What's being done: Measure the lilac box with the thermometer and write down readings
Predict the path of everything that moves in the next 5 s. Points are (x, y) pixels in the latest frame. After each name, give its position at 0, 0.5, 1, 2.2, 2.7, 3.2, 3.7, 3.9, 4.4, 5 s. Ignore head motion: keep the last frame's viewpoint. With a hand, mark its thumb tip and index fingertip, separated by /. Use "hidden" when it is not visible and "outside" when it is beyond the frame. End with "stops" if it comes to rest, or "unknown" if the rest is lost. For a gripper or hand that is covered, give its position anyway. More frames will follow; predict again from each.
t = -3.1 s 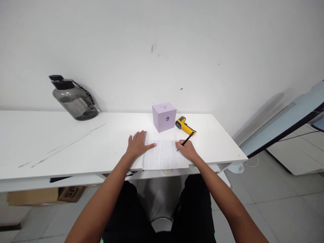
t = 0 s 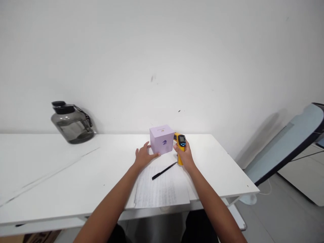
yellow infrared thermometer: (180, 144) (172, 144) (170, 146) (177, 143) (182, 141) (185, 142) (184, 142) (184, 144) (186, 149) (186, 149)
black pen: (164, 171) (164, 171) (164, 171) (164, 171) (164, 171) (164, 171) (164, 171) (164, 171) (162, 173) (190, 178)
left hand: (159, 154)/(148, 142) (158, 151)/(151, 151) (158, 152)/(150, 150) (158, 153)/(151, 149) (158, 151)/(150, 149) (158, 152)/(151, 149) (162, 157)/(153, 150) stops
right hand: (174, 146)/(179, 139) (169, 151)/(175, 140) (167, 153)/(174, 140) (173, 148)/(179, 138) (177, 146)/(184, 139) (182, 146)/(187, 138) (185, 150)/(184, 142) (185, 151)/(184, 144) (180, 167)/(175, 165) (179, 168)/(179, 178)

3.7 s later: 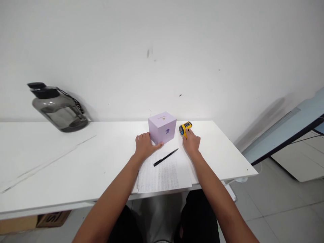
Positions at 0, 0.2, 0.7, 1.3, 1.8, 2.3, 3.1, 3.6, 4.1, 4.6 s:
yellow infrared thermometer: (185, 129) (185, 131) (187, 136) stops
black pen: (166, 157) (166, 157) (163, 160) (193, 165) (191, 161) (192, 161) (190, 161) (190, 161) (190, 160) (192, 159)
right hand: (185, 137)/(185, 129) (185, 138)/(184, 130) (181, 154)/(175, 151) (180, 155)/(180, 163) (178, 156)/(180, 165) (177, 158)/(180, 166) (177, 159)/(181, 167) (178, 158)/(181, 167) (178, 158)/(183, 166) (179, 154)/(181, 164)

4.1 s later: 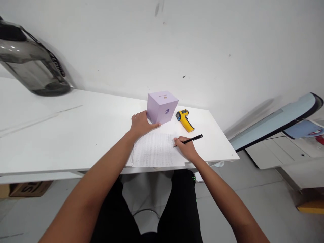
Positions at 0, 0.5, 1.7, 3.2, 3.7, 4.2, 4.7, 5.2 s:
lilac box: (162, 108) (162, 108) (154, 99) (157, 102) (153, 101) (148, 97) (152, 97) (152, 102)
yellow infrared thermometer: (184, 120) (184, 120) (182, 116) (172, 113) (179, 111) (180, 111) (179, 111) (182, 113)
black pen: (189, 140) (191, 140) (170, 134) stops
left hand: (160, 124)/(150, 116) (161, 124)/(150, 115) (153, 116)/(142, 107) (154, 119)/(144, 109) (151, 115)/(141, 107) (147, 112)/(136, 105) (151, 114)/(138, 105) (149, 113)/(140, 107)
right hand: (174, 139)/(177, 147) (176, 136)/(176, 145) (179, 121)/(186, 114) (165, 124)/(165, 121) (171, 117)/(175, 116) (172, 118)/(177, 114) (171, 117)/(175, 114) (178, 119)/(188, 111)

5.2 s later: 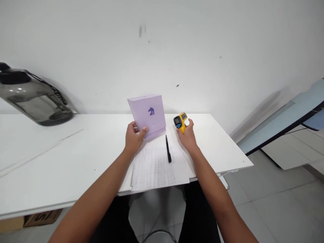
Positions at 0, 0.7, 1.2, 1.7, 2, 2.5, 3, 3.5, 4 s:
lilac box: (148, 116) (145, 115) (148, 114) (151, 116) (153, 118) (153, 118) (153, 117) (155, 118) (156, 118)
yellow infrared thermometer: (181, 122) (179, 125) (182, 130) stops
black pen: (168, 149) (168, 149) (169, 149) (194, 164) (190, 157) stops
left hand: (147, 127)/(138, 122) (145, 127)/(134, 121) (148, 129)/(136, 120) (151, 129)/(138, 122) (152, 130)/(140, 123) (152, 130)/(140, 122) (152, 130)/(139, 122) (154, 132)/(141, 122) (154, 133)/(141, 122)
right hand: (178, 129)/(187, 119) (179, 131)/(182, 126) (165, 140)/(164, 135) (179, 149)/(180, 155) (176, 150)/(178, 161) (175, 152)/(179, 162) (176, 152)/(181, 161) stops

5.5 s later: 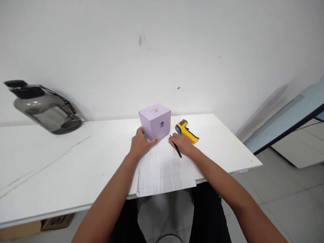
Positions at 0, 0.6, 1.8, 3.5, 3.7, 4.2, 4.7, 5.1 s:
yellow infrared thermometer: (185, 130) (182, 127) (186, 123) hidden (182, 126) stops
black pen: (176, 147) (164, 143) stops
left hand: (157, 139)/(145, 129) (158, 140)/(138, 124) (159, 142)/(144, 127) (161, 140)/(150, 132) (160, 138)/(148, 131) stops
right hand: (169, 141)/(169, 141) (181, 131)/(184, 126) (182, 128)/(190, 120) unknown

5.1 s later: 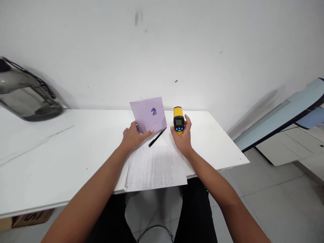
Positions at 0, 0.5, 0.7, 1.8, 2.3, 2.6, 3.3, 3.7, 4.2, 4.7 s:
yellow infrared thermometer: (179, 120) (178, 122) (178, 123) (178, 130) stops
black pen: (157, 137) (157, 137) (157, 137) (153, 137) (170, 128) (191, 162) (186, 157) stops
right hand: (171, 127)/(185, 114) (174, 127)/(181, 115) (176, 127)/(181, 118) (163, 138)/(155, 135) (173, 134)/(173, 134) (180, 152)/(178, 161) (173, 154)/(181, 162) stops

